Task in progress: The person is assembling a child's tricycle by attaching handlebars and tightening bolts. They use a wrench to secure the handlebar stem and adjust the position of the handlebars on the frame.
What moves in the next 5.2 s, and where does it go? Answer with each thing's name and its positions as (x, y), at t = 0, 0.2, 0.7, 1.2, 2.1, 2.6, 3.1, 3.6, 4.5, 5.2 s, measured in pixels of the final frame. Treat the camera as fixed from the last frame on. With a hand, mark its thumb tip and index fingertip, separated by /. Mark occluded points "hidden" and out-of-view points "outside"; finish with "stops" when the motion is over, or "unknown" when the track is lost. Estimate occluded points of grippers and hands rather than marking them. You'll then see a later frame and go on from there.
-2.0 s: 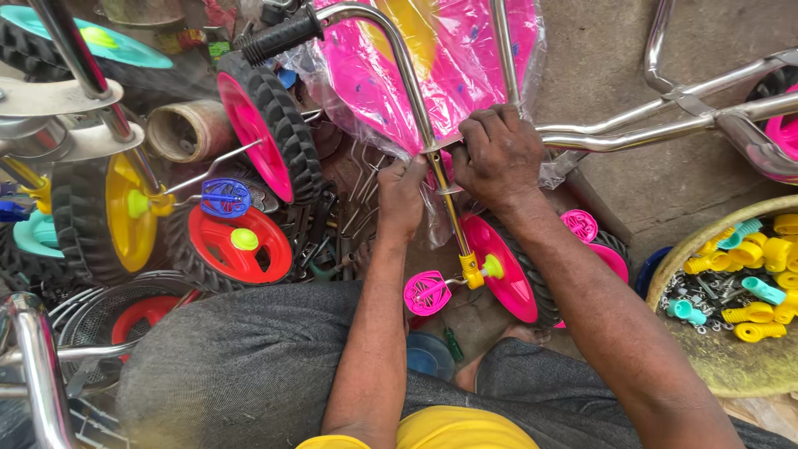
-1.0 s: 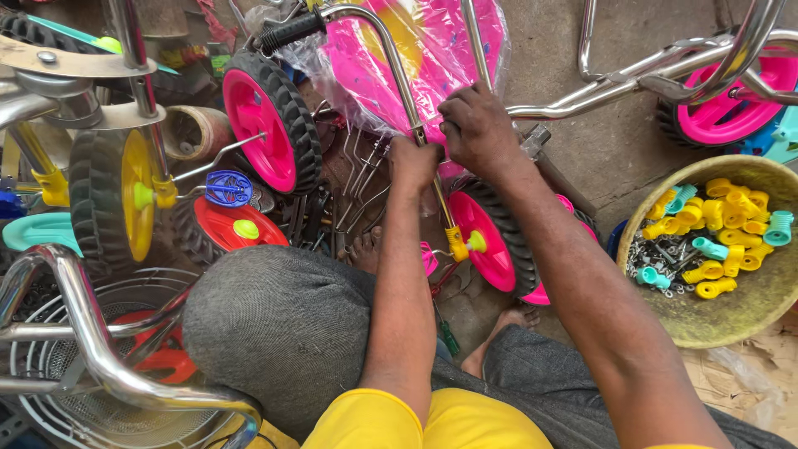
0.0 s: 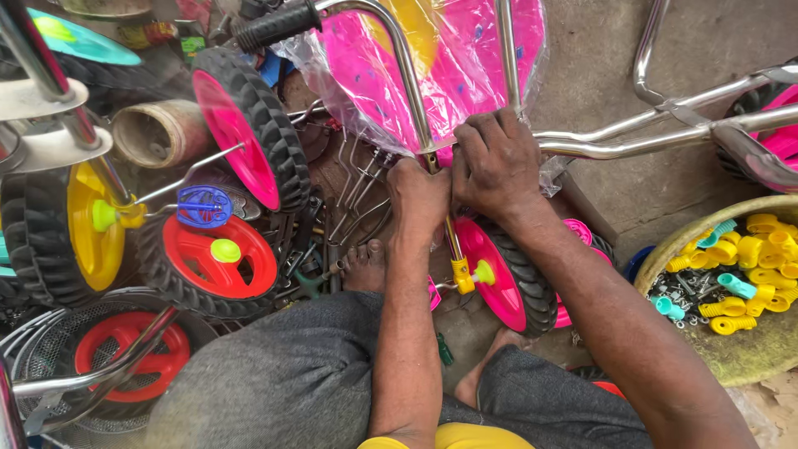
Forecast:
chrome tricycle with pink wheels and plastic-wrapped pink front shield: (476, 147) (477, 147) (475, 150) (476, 167) (478, 178) (477, 174) (476, 178) (477, 176) stops
left hand: (452, 159)/(438, 173) (451, 161)/(435, 177) (441, 172)/(433, 178) (440, 185)/(438, 185) (444, 190)/(440, 194) (443, 191)/(439, 194) (443, 193)/(440, 193) (443, 190)/(441, 193) (406, 172)/(423, 174) (419, 180)/(425, 186)
right hand: (464, 148)/(460, 133) (463, 148)/(460, 131) (465, 156)/(460, 131) (562, 335)/(563, 307) (515, 300)/(533, 292) (513, 298)/(534, 288) (512, 298)/(533, 290) (513, 294)/(534, 286) (500, 276)/(521, 248) (500, 270)/(521, 245)

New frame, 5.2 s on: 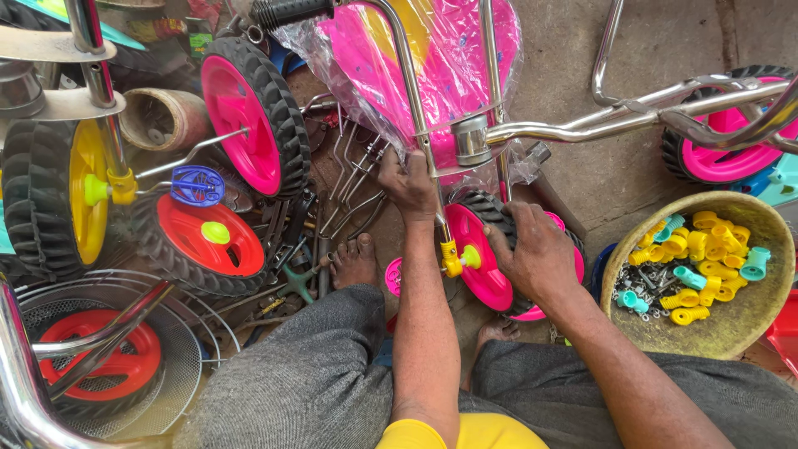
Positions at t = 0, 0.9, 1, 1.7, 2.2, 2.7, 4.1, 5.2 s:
chrome tricycle with pink wheels and plastic-wrapped pink front shield: (471, 140) (469, 134) (469, 135) (470, 138) (471, 137) (461, 131) (468, 130) (491, 131)
left hand: (412, 146)/(417, 155) (403, 140)/(418, 143) (403, 140)/(417, 141) (402, 143)/(413, 138) (403, 142)/(416, 138) (401, 139)/(403, 146) (436, 139)/(411, 136) (442, 147)/(431, 163)
right hand: (488, 229)/(508, 206) (487, 223)/(507, 200) (488, 224)/(508, 199) (486, 227)/(507, 205) (487, 227)/(508, 202) (448, 142)/(470, 94) (473, 151)/(479, 90) (572, 169)/(618, 126)

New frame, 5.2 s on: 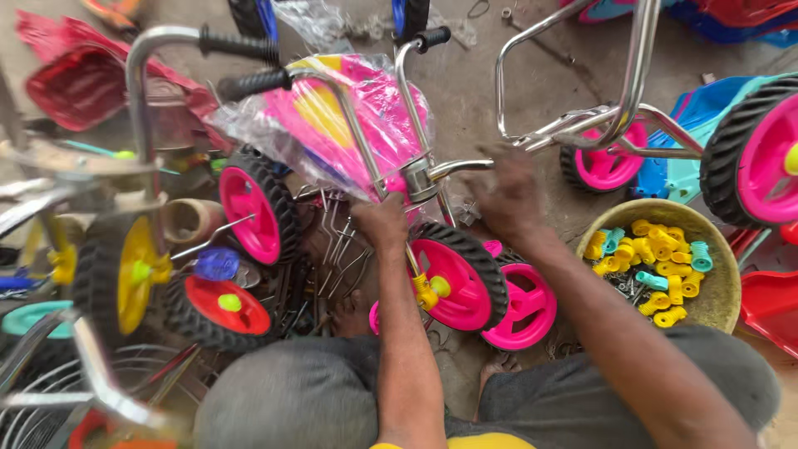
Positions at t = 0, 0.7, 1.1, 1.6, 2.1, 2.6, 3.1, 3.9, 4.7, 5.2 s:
chrome tricycle with pink wheels and plastic-wrapped pink front shield: (421, 178) (487, 189) (497, 181) (472, 178) (425, 164) (418, 168) (421, 171) (415, 184) (405, 197) (400, 195)
left hand: (392, 196)/(387, 208) (459, 214)/(445, 207) (467, 206)/(445, 182) (410, 170)/(414, 172) (358, 168)/(372, 163) (357, 164)/(375, 176) (373, 181)/(378, 182) (367, 191)/(369, 189) (363, 211)/(369, 216) (358, 212)/(362, 218)
right hand: (465, 180)/(478, 148) (549, 147)/(539, 156) (537, 176)/(531, 174) (521, 158)/(515, 156) (481, 139)/(472, 142) (469, 146)/(467, 145) (469, 147)/(467, 146) (463, 161)/(466, 160) (398, 162)/(419, 142) (403, 153)/(406, 152)

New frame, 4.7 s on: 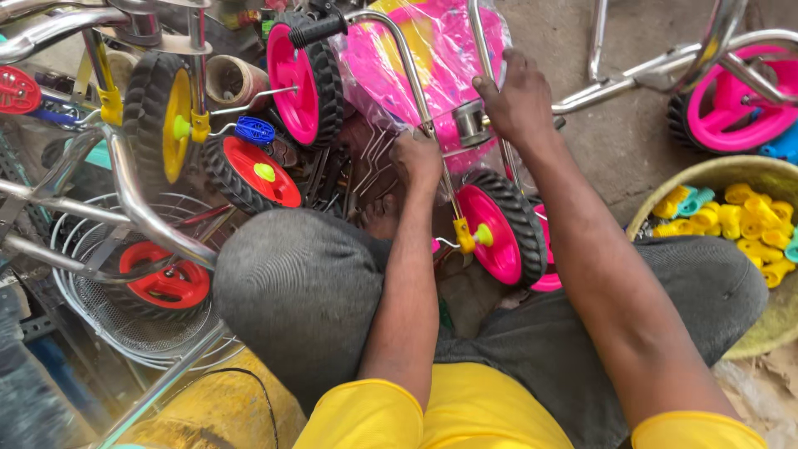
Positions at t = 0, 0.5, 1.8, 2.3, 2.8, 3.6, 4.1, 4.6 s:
right hand: (477, 77)/(508, 58) (479, 73)/(482, 72) (486, 82)/(493, 79) (485, 84)/(491, 80) (488, 77)/(492, 75) (497, 157)/(519, 146) (473, 126)/(493, 130) (472, 132)/(493, 140)

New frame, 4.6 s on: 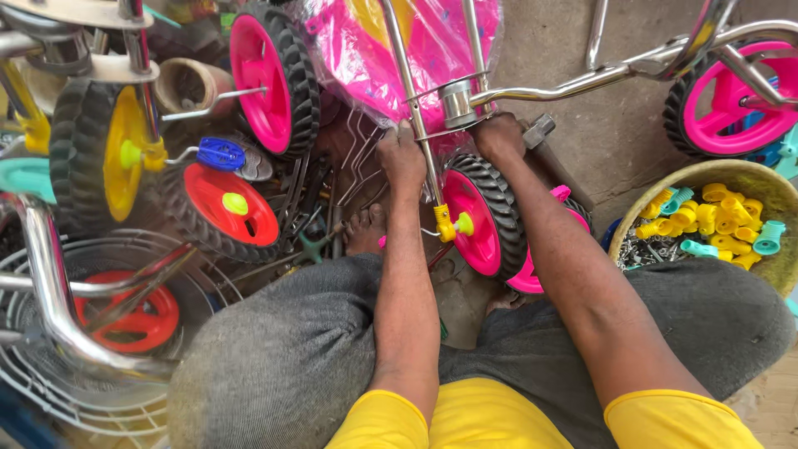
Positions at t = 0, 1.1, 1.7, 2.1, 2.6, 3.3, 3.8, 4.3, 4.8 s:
chrome tricycle with pink wheels and plastic-wrapped pink front shield: (459, 104) (460, 112) (473, 113) (470, 116) (472, 114) (472, 113) (485, 121) (487, 114) (476, 110)
left hand: (402, 125)/(409, 136) (402, 120)/(411, 136) (410, 122)/(419, 133) (412, 125)/(421, 136) (412, 124)/(424, 140) (417, 120)/(425, 140) (411, 131)/(416, 144) (424, 119)/(416, 110) (415, 120)/(426, 135)
right hand: (469, 123)/(492, 129) (470, 126)/(485, 130) (482, 178)/(479, 159) (457, 191)/(459, 165) (460, 188)/(460, 180) (451, 109)/(461, 87) (435, 146)/(454, 113) (438, 139)/(457, 108) (462, 114)/(451, 99)

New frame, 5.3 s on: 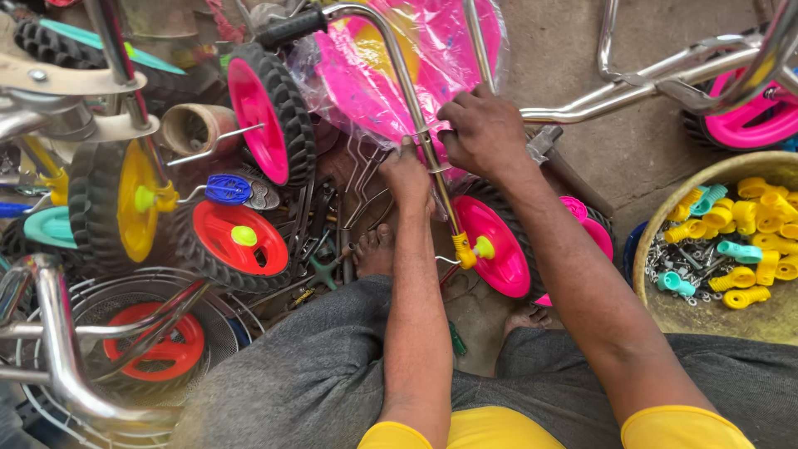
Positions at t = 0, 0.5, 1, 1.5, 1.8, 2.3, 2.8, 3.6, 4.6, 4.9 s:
left hand: (405, 134)/(423, 147) (418, 138)/(431, 151) (434, 140)/(436, 152) (431, 138)/(437, 148) (435, 136)/(438, 147) (434, 132)/(439, 144) (422, 142)/(433, 150) (426, 149)/(430, 158) (416, 143)/(420, 155) (415, 142)/(423, 150)
right hand: (445, 134)/(443, 116) (444, 142)/(449, 120) (456, 132)/(457, 112) (453, 131)/(457, 111) (459, 127)/(463, 105) (456, 128)/(455, 113) (451, 131)/(449, 117) stops

